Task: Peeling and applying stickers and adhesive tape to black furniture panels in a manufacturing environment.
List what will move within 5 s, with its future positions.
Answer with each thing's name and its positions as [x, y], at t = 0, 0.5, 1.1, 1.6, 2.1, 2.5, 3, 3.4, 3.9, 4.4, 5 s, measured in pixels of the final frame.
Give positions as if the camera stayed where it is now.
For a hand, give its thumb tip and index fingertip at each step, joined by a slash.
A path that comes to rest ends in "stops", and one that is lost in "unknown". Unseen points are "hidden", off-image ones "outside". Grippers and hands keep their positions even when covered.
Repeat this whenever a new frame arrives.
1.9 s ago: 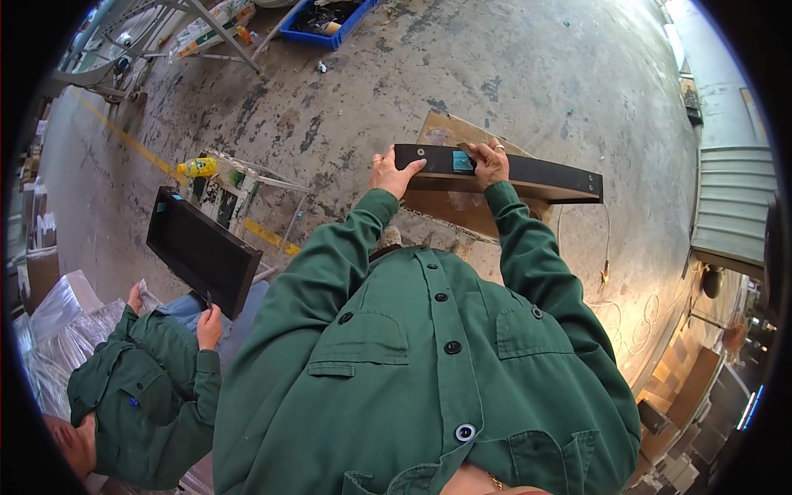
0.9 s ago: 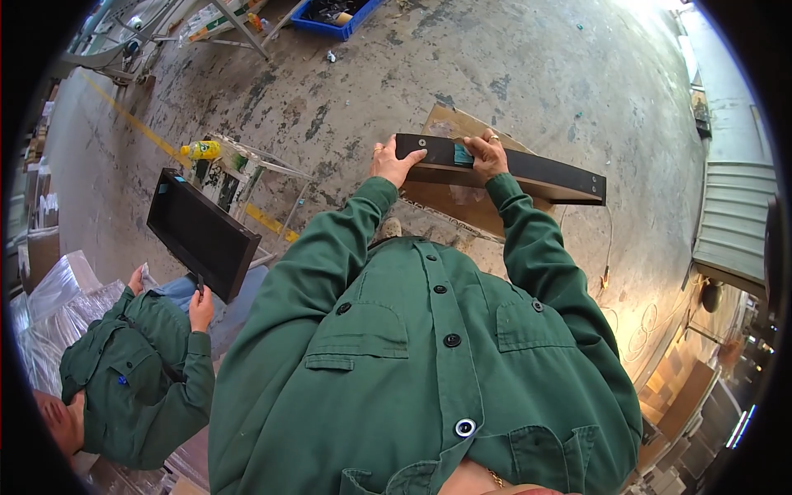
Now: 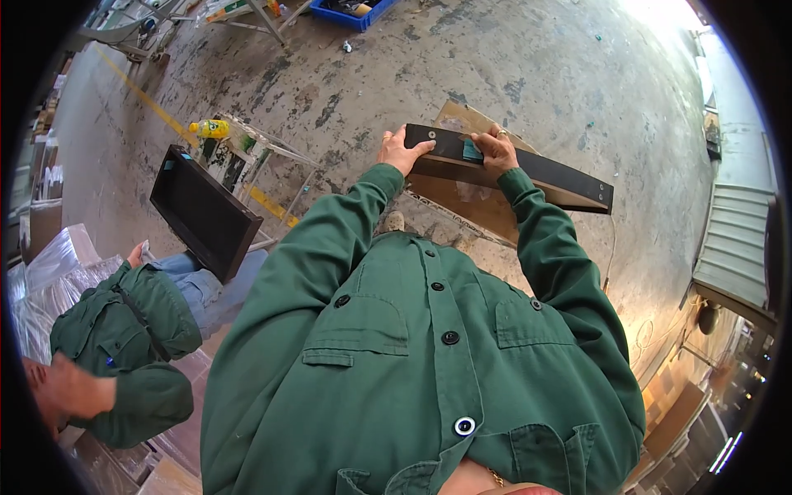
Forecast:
small flat metal scraper: [470, 139] [470, 140] [496, 133] [486, 144] [532, 137] [468, 179] [486, 164] [501, 151] [519, 136] [484, 171] [489, 149]
teal sticker: [471, 151] [471, 151] [471, 151] [474, 152] [475, 153] [475, 153] [471, 151] [473, 151] [491, 140] hidden hidden
left hand: [434, 145]/[398, 127] [433, 145]/[399, 127] [436, 145]/[403, 124] [436, 144]/[404, 125] [439, 145]/[407, 125] [456, 156]/[467, 163] [433, 167]/[447, 146] [434, 179]/[446, 153] [440, 172]/[446, 152] [428, 146]/[436, 149] [425, 115]/[419, 118]
right hand: [474, 142]/[474, 142] [475, 142]/[474, 142] [487, 138]/[496, 128] [479, 148]/[481, 144] [510, 140]/[509, 134] [465, 178]/[471, 166] [478, 149]/[480, 144] [481, 149]/[484, 147] [498, 143]/[499, 139] [460, 173]/[477, 166] [494, 155]/[497, 148]

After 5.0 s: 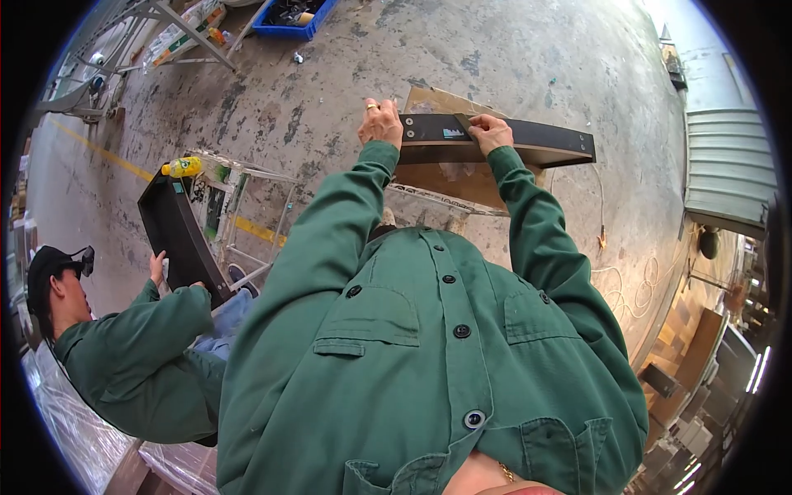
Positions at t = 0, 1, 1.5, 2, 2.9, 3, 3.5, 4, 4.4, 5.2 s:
small flat metal scraper: [464, 124] [463, 129] [451, 125] [440, 126] [461, 123] [461, 123] [458, 121] [447, 128] [448, 132] [450, 164]
left hand: [395, 103]/[389, 108] [394, 102]/[389, 108] [388, 103]/[384, 107] [375, 103]/[375, 111] stops
right hand: [470, 128]/[471, 121] [468, 130]/[466, 125] [457, 127]/[455, 125] [446, 128]/[444, 126] [469, 124]/[466, 118] [469, 123]/[466, 118] [466, 122]/[461, 120] [458, 129]/[455, 125] [452, 130]/[450, 127] [447, 149]/[440, 146]

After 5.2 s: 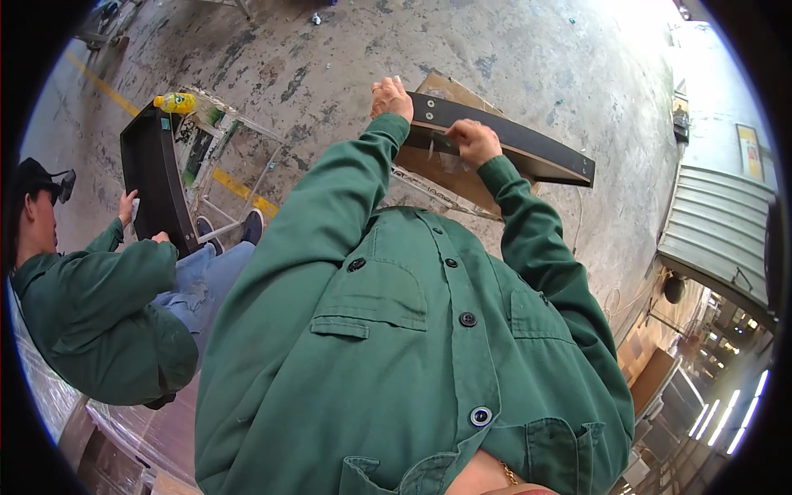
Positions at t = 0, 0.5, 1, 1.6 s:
small flat metal scraper: [457, 154] [454, 174] [445, 188] [491, 224]
teal sticker: hidden hidden [386, 197] [479, 212]
left hand: [394, 78]/[393, 87] [357, 127]/[368, 134] [389, 186]/[397, 167] [467, 182]/[481, 198]
right hand: [458, 140]/[451, 135] [454, 180]/[454, 171] [431, 194]/[430, 189] [472, 225]/[475, 212]

